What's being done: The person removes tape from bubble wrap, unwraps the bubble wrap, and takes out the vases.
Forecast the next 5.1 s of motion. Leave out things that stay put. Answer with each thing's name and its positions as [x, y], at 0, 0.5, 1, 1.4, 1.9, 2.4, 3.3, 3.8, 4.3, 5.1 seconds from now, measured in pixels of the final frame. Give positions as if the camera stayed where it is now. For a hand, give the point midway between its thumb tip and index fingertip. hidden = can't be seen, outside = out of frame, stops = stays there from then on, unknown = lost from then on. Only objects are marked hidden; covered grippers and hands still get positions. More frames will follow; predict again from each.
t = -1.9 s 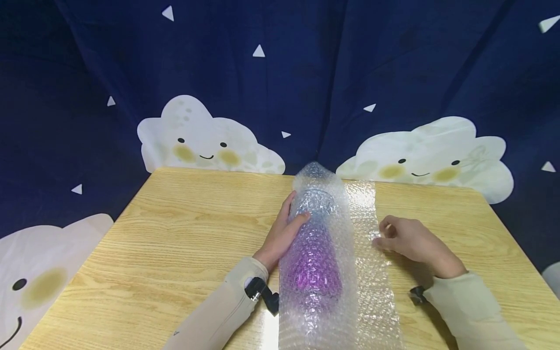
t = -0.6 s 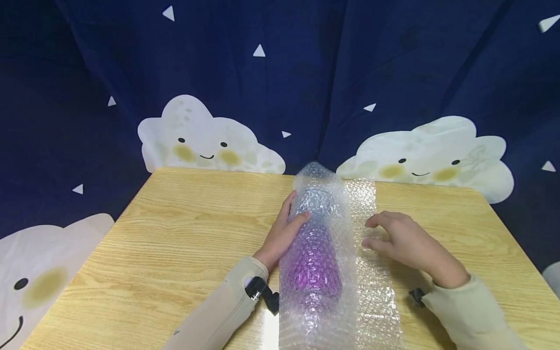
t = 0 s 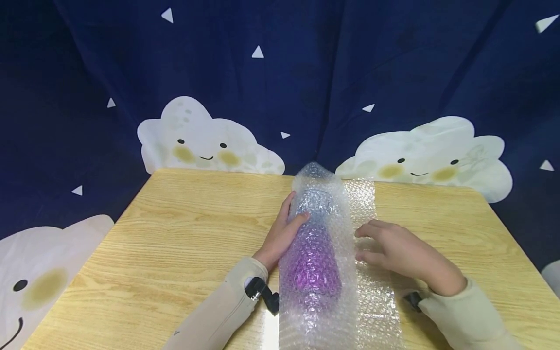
right hand: [358, 246] [357, 250] [357, 255] [353, 252] [352, 257] [350, 259] [350, 262] stops

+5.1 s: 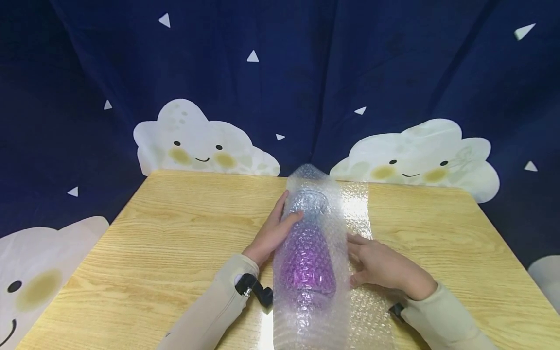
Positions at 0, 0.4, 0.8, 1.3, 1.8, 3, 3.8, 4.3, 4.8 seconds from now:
left hand: [296, 199] [294, 196] [293, 193] [300, 191] [326, 213] [340, 238] [336, 240] unknown

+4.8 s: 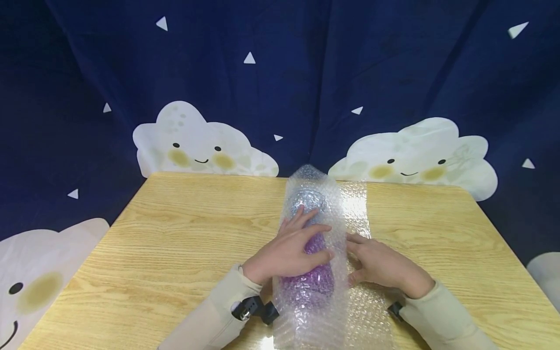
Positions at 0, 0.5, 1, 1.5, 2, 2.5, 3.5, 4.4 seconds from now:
left hand: [333, 240] [331, 240] [330, 239] [328, 238] [324, 235] [319, 230] [311, 231] [305, 230]

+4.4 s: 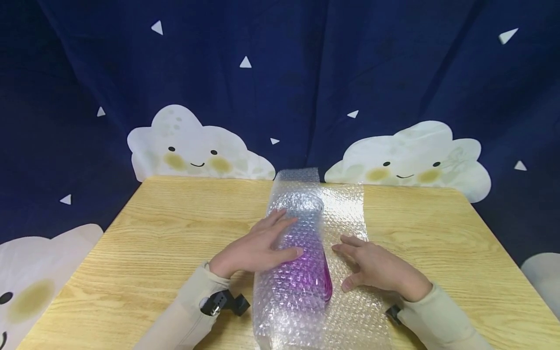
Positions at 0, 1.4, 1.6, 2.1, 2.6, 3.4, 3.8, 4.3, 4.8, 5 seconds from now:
clear bubble wrap sheet: [307, 264] [301, 262] [300, 263] [298, 261] [295, 261] [294, 260] stops
left hand: [302, 233] [286, 232] [285, 232] [282, 229] [276, 227] [267, 222] [264, 221] [263, 225] stops

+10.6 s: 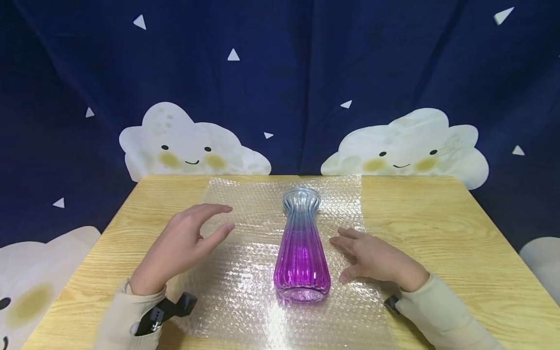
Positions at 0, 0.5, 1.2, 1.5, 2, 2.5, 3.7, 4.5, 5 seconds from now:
left hand: [235, 217] [231, 223] [235, 242] [236, 250] [234, 252] [233, 252] [236, 224] [262, 203] [269, 201]

